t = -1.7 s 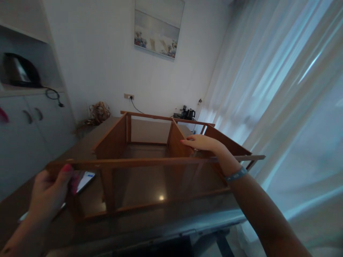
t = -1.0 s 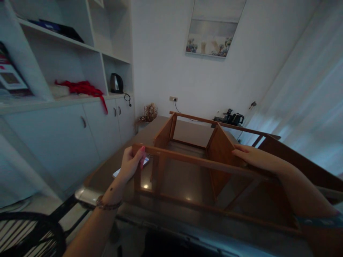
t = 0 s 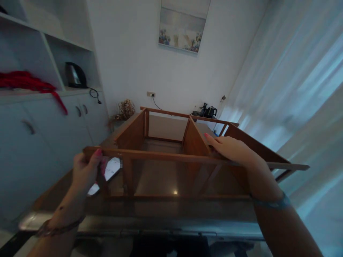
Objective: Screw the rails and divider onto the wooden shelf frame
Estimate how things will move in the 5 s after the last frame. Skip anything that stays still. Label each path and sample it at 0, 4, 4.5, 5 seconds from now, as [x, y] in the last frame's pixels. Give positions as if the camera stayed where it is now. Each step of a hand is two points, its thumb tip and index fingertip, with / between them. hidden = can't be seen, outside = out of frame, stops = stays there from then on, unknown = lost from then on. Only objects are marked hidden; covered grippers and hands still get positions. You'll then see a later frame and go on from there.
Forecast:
right hand: [205, 139]/[210, 149] [257, 170]/[257, 173] [256, 169]/[257, 171] [265, 174]/[276, 173]

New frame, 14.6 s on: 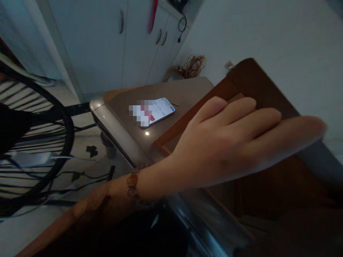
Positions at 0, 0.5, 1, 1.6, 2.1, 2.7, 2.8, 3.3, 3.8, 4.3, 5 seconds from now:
left hand: [311, 136]/[258, 141] [324, 128]/[285, 125] [312, 135]/[285, 132] [254, 127]/[250, 126] [277, 127]/[280, 112] [279, 125]/[288, 116] [278, 125]/[286, 115] [265, 119]/[277, 112] [267, 116]/[279, 112] [277, 124]/[285, 116] [278, 125]/[291, 116]

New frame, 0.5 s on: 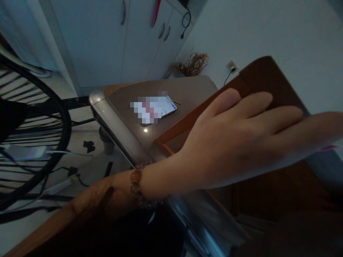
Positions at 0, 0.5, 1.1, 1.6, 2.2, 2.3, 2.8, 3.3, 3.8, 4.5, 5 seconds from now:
left hand: [338, 132]/[292, 127] [324, 139]/[294, 135] [261, 129]/[257, 128] [286, 129]/[288, 114] [289, 127]/[297, 119] [287, 127]/[295, 117] [274, 121]/[286, 115] [276, 118]/[287, 115] [286, 127]/[294, 119] [288, 128]/[300, 119] [282, 142]/[299, 119]

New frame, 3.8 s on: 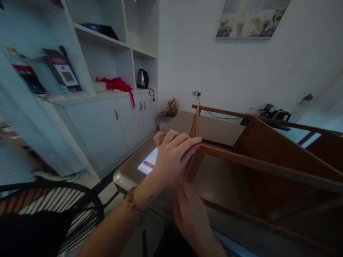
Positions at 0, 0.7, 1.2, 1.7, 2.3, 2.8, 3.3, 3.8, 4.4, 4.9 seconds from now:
wooden shelf frame: [252, 161] [250, 159] [248, 157] [252, 156] [259, 160] [257, 162] [256, 162] [259, 165] stops
left hand: [198, 146]/[201, 139] [197, 147]/[202, 139] [201, 153]/[201, 140] [201, 152]/[197, 143] [193, 151]/[196, 146] [191, 152]/[195, 148] [192, 149]/[196, 145] [193, 147]/[194, 146] [194, 154]/[192, 151] [195, 150]/[192, 151]
right hand: [181, 196]/[171, 186] [205, 151]/[205, 146] [211, 143]/[204, 135] [200, 141]/[192, 130] stops

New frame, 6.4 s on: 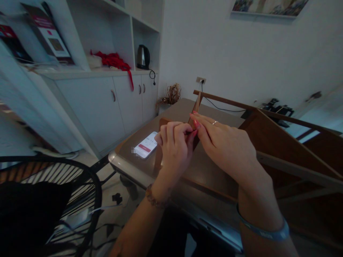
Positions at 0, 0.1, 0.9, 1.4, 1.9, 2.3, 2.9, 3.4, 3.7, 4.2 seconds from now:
left hand: [194, 131]/[189, 131] [192, 133]/[187, 130] [193, 133]/[189, 132] [190, 137]/[187, 134] [190, 136]/[189, 133] [191, 134]/[189, 133] [192, 133]/[189, 133] [191, 136]/[192, 133] [192, 135]/[192, 134] [194, 134]/[192, 133]

